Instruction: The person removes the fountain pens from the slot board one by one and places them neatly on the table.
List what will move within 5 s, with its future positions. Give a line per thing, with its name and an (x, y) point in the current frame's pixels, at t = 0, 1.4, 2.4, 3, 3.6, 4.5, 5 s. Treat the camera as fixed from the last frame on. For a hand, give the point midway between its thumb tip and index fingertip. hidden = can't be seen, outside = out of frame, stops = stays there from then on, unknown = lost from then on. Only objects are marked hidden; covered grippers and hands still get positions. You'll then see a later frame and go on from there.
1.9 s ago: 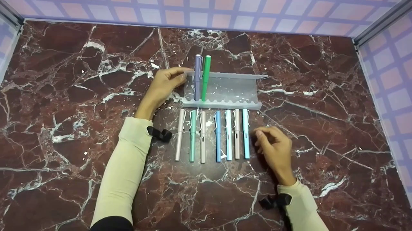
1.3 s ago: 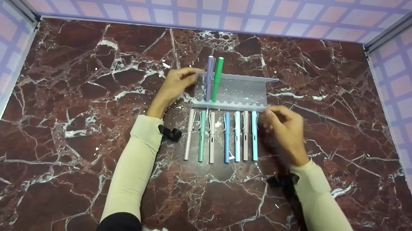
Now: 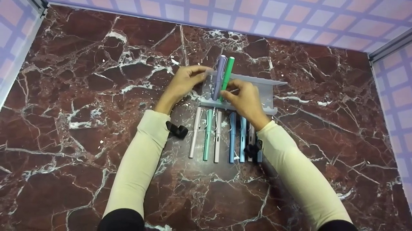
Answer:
bright green fountain pen: (227, 79) (235, 76) (265, 93) (277, 108) (280, 122) (275, 135) (272, 138)
right hand: (219, 89) (228, 81) (258, 99) (270, 114) (274, 127) (271, 140) (269, 143)

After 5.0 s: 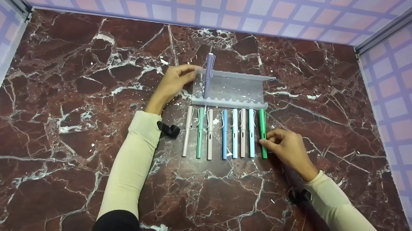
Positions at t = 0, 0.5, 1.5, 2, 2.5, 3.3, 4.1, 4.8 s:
right hand: (261, 138) (260, 139) (258, 139) (262, 135) (260, 120) (225, 92) (206, 84) (204, 86)

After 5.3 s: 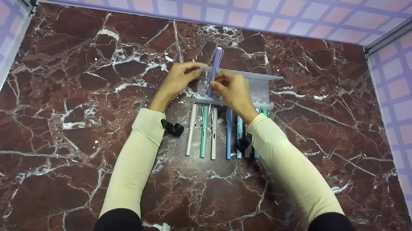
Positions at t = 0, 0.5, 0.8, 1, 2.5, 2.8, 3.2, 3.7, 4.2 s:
purple fountain pen: (214, 72) (224, 68) (229, 68) (235, 69) (283, 113) (282, 126) (279, 133) (276, 136) (275, 136)
right hand: (210, 81) (218, 75) (224, 76) (231, 78) (278, 119) (278, 131) (276, 139) (274, 141) (274, 141)

